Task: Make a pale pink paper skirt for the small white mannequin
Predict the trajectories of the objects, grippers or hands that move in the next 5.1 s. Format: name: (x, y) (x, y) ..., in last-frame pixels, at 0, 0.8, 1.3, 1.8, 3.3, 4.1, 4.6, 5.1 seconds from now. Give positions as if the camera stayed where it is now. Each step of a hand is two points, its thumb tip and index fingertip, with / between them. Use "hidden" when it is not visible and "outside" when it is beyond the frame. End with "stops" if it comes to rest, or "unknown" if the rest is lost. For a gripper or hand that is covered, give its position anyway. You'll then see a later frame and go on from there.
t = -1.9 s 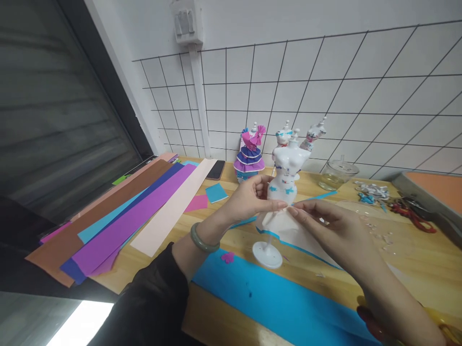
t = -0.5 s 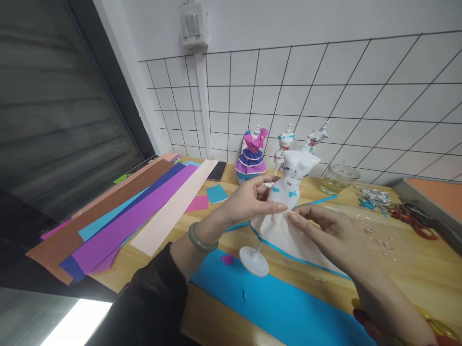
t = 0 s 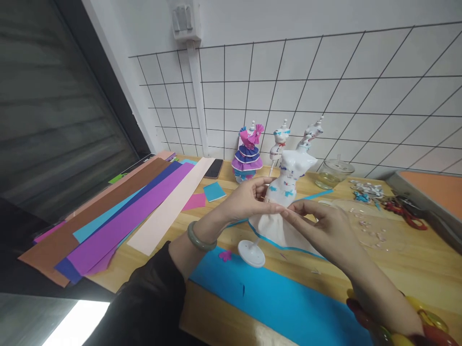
small white mannequin on a stand: (284, 188) (283, 185) (283, 188) (283, 192) (271, 184) (275, 183) (287, 193) (288, 192)
pale pink paper skirt with blue trim: (284, 232) (291, 228) (290, 233) (291, 233) (286, 213) (280, 222) (277, 233) (280, 232)
left hand: (289, 212)/(286, 185) (286, 208)/(282, 181) (287, 210)/(285, 186) (290, 215)/(286, 188) (284, 196)/(277, 183) (283, 199)/(283, 182) (290, 214)/(288, 182) (291, 214)/(293, 180)
right hand: (283, 209)/(288, 221) (293, 215)/(290, 218) (297, 211)/(293, 220) (291, 215)/(290, 219) (290, 224)/(291, 207) (293, 217)/(291, 210) (284, 215)/(293, 230) (286, 213)/(292, 224)

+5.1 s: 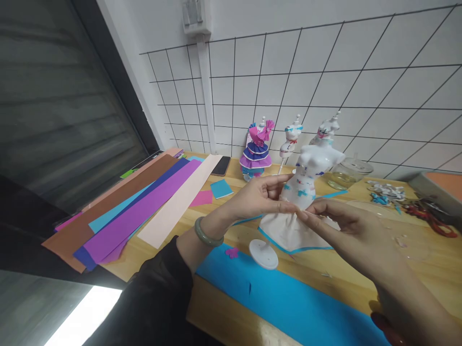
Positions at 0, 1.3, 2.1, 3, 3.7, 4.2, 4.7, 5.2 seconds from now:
pale pink paper skirt with blue trim: (291, 232) (297, 237) (297, 241) (295, 238) (302, 241) stops
left hand: (304, 213)/(306, 178) (299, 214)/(302, 179) (306, 223)/(307, 188) unknown
right hand: (298, 212)/(304, 224) (305, 221)/(300, 225) (305, 219)/(309, 230) (304, 219)/(307, 221) (304, 216)/(312, 229) (307, 215)/(311, 226) (308, 218)/(305, 229) (309, 217)/(309, 222)

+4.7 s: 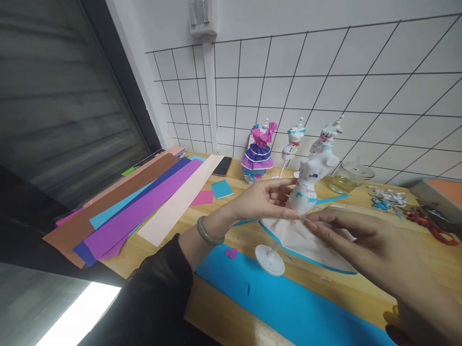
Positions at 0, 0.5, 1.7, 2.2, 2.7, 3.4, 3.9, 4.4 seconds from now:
small white mannequin on a stand: (303, 197) (304, 196) (287, 185) (284, 184) (284, 183) (299, 194) (304, 191) (306, 193)
pale pink paper skirt with blue trim: (302, 240) (304, 240) (296, 215) (286, 208) (281, 209) (284, 233) (287, 231) (291, 233)
left hand: (305, 219)/(308, 182) (305, 221)/(310, 182) (298, 191)/(293, 176) (295, 187)/(290, 179) (294, 188)/(287, 175) (298, 212)/(306, 187) (301, 210)/(302, 177) (304, 215)/(306, 179)
right hand: (309, 221)/(306, 231) (311, 219)/(310, 224) (295, 227)/(301, 206) (299, 233)/(279, 223) (295, 236)/(278, 223) (301, 214)/(302, 227) (300, 214)/(307, 226) (303, 212)/(312, 224)

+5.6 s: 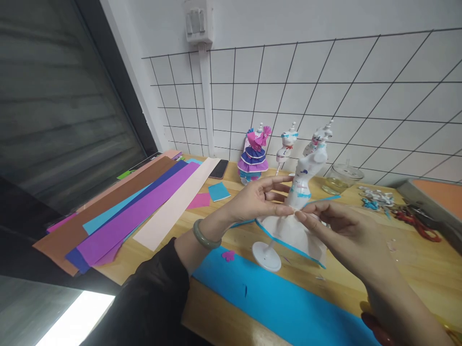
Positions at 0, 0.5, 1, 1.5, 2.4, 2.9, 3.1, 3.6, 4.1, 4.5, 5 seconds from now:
small white mannequin on a stand: (299, 194) (297, 194) (285, 186) (282, 185) (293, 191) (295, 191) (295, 191) (294, 192) (295, 193) (298, 194) (299, 196)
pale pink paper skirt with blue trim: (292, 235) (290, 234) (280, 212) (275, 212) (279, 230) (280, 230) (282, 230) (283, 231) (287, 235) (288, 235) (291, 238)
left hand: (293, 216)/(298, 179) (298, 214)/(297, 181) (293, 196)/(281, 173) (288, 191)/(277, 173) (289, 208)/(293, 180) (296, 212)/(297, 182) (296, 216)/(297, 182) (293, 213)/(295, 183) (295, 215)/(296, 182) (296, 218)/(298, 184) (298, 219)/(298, 187)
right hand: (298, 214)/(300, 217) (297, 212)/(301, 216) (289, 229)/(282, 224) (281, 237)/(267, 233) (292, 215)/(293, 225) (291, 212)/(295, 224) (291, 212)/(296, 222) (293, 214)/(294, 220) (297, 219)/(293, 220) (297, 217)/(298, 221) (298, 215)/(304, 222)

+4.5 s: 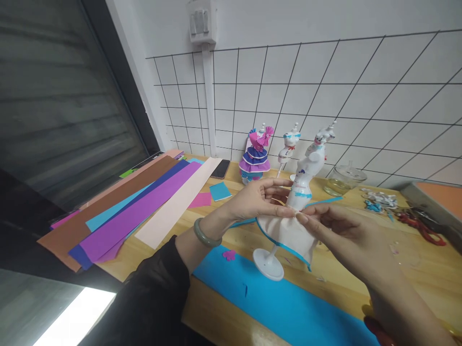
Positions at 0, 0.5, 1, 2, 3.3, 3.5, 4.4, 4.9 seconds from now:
small white mannequin on a stand: (300, 194) (301, 197) (300, 195) (301, 193) (301, 194) (294, 191) (281, 184) (291, 188)
pale pink paper skirt with blue trim: (289, 235) (293, 238) (290, 233) (292, 233) (291, 233) (287, 226) (275, 209) (280, 226)
left hand: (298, 218)/(300, 184) (299, 220)/(300, 188) (298, 214)/(301, 186) (300, 216)/(307, 194) (305, 217)/(309, 196) (300, 206)/(302, 191) (290, 191)/(289, 181) (291, 202)/(298, 188)
right hand: (298, 217)/(299, 221) (299, 216)/(305, 223) (301, 215)/(304, 218) (298, 214)/(301, 221) (299, 215)/(302, 219) (300, 213)/(304, 210) (286, 237)/(278, 229) (298, 204)/(295, 214)

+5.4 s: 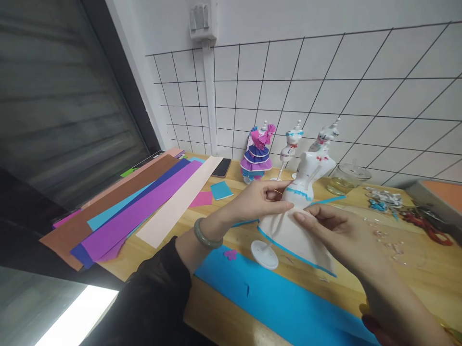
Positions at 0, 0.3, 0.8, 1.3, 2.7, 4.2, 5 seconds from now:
right hand: (295, 214)/(300, 226) (297, 210)/(305, 225) (299, 213)/(297, 213) (299, 211)/(299, 213) (304, 209)/(306, 214) (301, 211)/(305, 219) (302, 213)/(300, 214)

